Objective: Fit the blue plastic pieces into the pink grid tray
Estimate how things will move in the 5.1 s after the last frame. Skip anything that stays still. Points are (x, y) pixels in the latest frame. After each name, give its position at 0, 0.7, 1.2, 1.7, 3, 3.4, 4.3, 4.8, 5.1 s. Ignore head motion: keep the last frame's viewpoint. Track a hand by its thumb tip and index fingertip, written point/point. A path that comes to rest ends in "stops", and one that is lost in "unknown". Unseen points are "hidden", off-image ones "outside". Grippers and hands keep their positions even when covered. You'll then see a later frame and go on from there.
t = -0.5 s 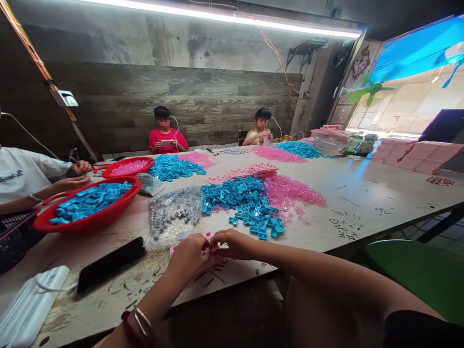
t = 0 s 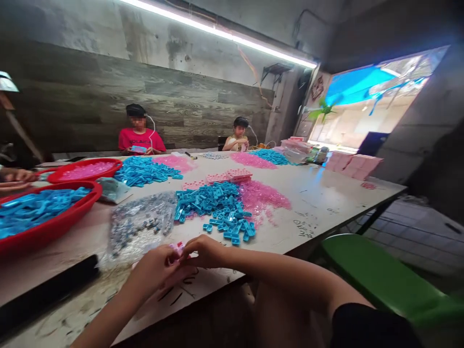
pink grid tray: (173, 261) (177, 267) (173, 275) (175, 270) (169, 275) (172, 273) (181, 266) (172, 270) (172, 266)
left hand: (181, 259)/(180, 265) (176, 266)/(179, 263) (179, 264)/(180, 265) (180, 261)/(180, 267) (186, 265)/(181, 264) (180, 264)/(184, 262) (121, 251)/(130, 248) (125, 254)/(133, 253) (131, 252)/(140, 248)
right hand: (185, 264)/(183, 265) (185, 264)/(183, 265) (184, 265)/(182, 267) (184, 266)/(182, 269) (183, 264)/(184, 270) (187, 257)/(184, 262) (202, 227)/(195, 224) (178, 277)/(166, 283) (180, 274)/(171, 278)

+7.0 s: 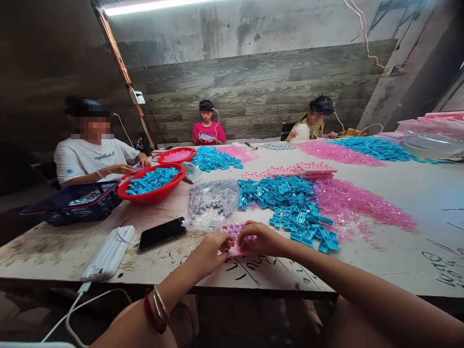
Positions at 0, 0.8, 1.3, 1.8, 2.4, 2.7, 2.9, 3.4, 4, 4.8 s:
pink grid tray: (233, 240) (241, 237) (241, 237) (239, 235) (236, 239) (242, 241) (242, 241) (246, 243) (245, 248) (246, 249)
long blue plastic piece: hidden hidden hidden hidden hidden hidden hidden (279, 216) (266, 219) (261, 232)
left hand: (227, 253)/(236, 246) (227, 253)/(228, 249) (227, 251)/(227, 253) (228, 251)/(223, 258) (227, 252)/(226, 259) (220, 230)/(220, 231) (217, 219)/(219, 222) (257, 273)/(247, 236) (196, 217)/(199, 220) (229, 251)/(233, 253)
right hand: (242, 249)/(240, 249) (227, 253)/(225, 251) (226, 254)/(227, 256) (224, 256)/(231, 259) (233, 244)/(231, 241) (299, 193)/(296, 212) (299, 196)/(281, 199) (283, 216)/(273, 213) (271, 222)/(258, 218) (260, 238)/(258, 238)

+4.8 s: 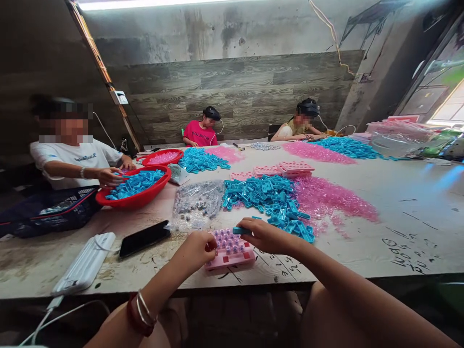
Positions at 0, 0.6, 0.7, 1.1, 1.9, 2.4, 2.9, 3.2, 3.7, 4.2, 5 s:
long blue plastic piece: (241, 231) (239, 234) (239, 235) (237, 238) (238, 238) (239, 238) (239, 238) (240, 238) (240, 238) (231, 239) (230, 240)
right hand: (241, 236)/(239, 236) (240, 242)/(234, 240) (240, 242)/(232, 239) (244, 243)/(239, 236) (245, 242)/(240, 236) (244, 242)/(240, 237) (244, 242)/(241, 237) (245, 243)/(241, 237) (246, 243)/(241, 237) (236, 243)/(233, 238) (235, 244)/(231, 239)

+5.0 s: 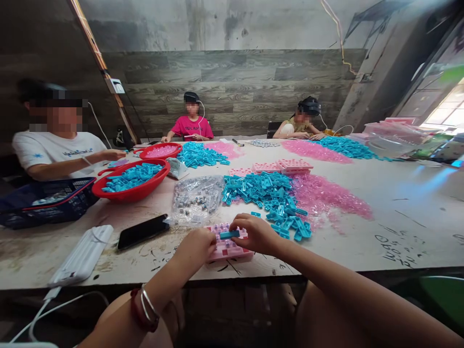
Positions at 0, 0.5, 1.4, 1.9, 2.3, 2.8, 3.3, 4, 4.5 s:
pink grid tray: (229, 244) (228, 244) (220, 243) (220, 242) (219, 243) (219, 243) (227, 242) stops
long blue plastic piece: (230, 234) (227, 235) (215, 244) stops
short blue plastic piece: hidden hidden hidden hidden hidden hidden hidden (272, 196) (242, 211)
left hand: (212, 245)/(213, 251) (211, 244)/(214, 247) (209, 245)/(209, 249) (211, 245)/(208, 248) (212, 247)/(207, 249) (213, 248)/(208, 251) (201, 219)/(200, 223) (186, 212)/(190, 213) (204, 228)/(205, 224)
right hand: (235, 238)/(231, 233) (233, 238)/(229, 234) (220, 246)/(219, 251) (222, 246)/(222, 252) (225, 245)/(222, 252) (224, 247)/(222, 253) (260, 205)/(253, 200) (271, 199)/(268, 195) (244, 217)/(238, 213)

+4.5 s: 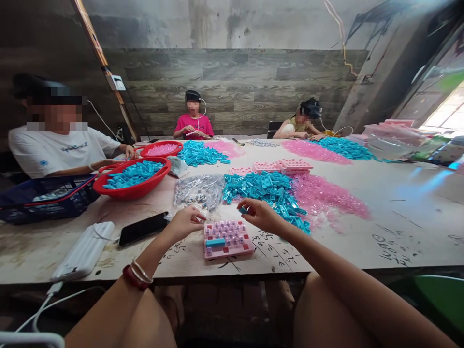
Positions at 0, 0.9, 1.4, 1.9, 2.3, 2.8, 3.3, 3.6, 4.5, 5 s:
short blue plastic piece: (243, 210) (239, 219) (239, 219) (239, 219) (240, 219) (240, 219) (240, 219) (240, 219) (240, 219) (230, 229)
left hand: (205, 226)/(206, 222) (209, 233)/(213, 230) (208, 236)/(212, 240) (209, 234)/(216, 236) (209, 234)/(215, 234) (210, 233)/(214, 237) (213, 233)/(215, 235) (211, 233)/(215, 236) (212, 233)/(215, 237) (217, 249)/(220, 228)
right hand: (245, 216)/(239, 212) (243, 223)/(234, 220) (242, 224)/(234, 221) (242, 224)/(234, 221) (243, 224)/(235, 221) (243, 224)/(235, 221) (243, 224)/(235, 221) (243, 224)/(235, 221) (242, 224)/(234, 221) (235, 233)/(229, 230)

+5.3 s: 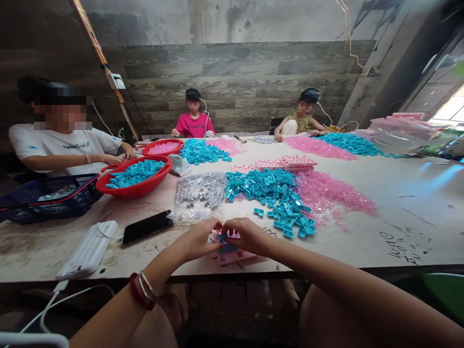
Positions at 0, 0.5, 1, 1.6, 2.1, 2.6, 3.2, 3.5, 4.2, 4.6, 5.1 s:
short blue plastic piece: hidden hidden hidden hidden hidden (260, 200) (250, 203) (233, 221) (227, 226) stops
left hand: (222, 245)/(225, 234) (218, 242)/(221, 241) (219, 242)/(218, 247) (218, 243)/(218, 245) (213, 226)/(211, 230) (190, 210)/(193, 208) (205, 220)/(204, 218) (216, 230)/(215, 228) (217, 229)/(219, 230) stops
right hand: (226, 240)/(222, 237) (223, 243)/(220, 245) (221, 244)/(224, 250) (223, 245)/(228, 251) (231, 227)/(231, 232) (264, 206)/(256, 202) (252, 205)/(245, 202) (237, 223)/(228, 220) (233, 229)/(225, 226) (233, 229)/(228, 228) (235, 229)/(228, 228)

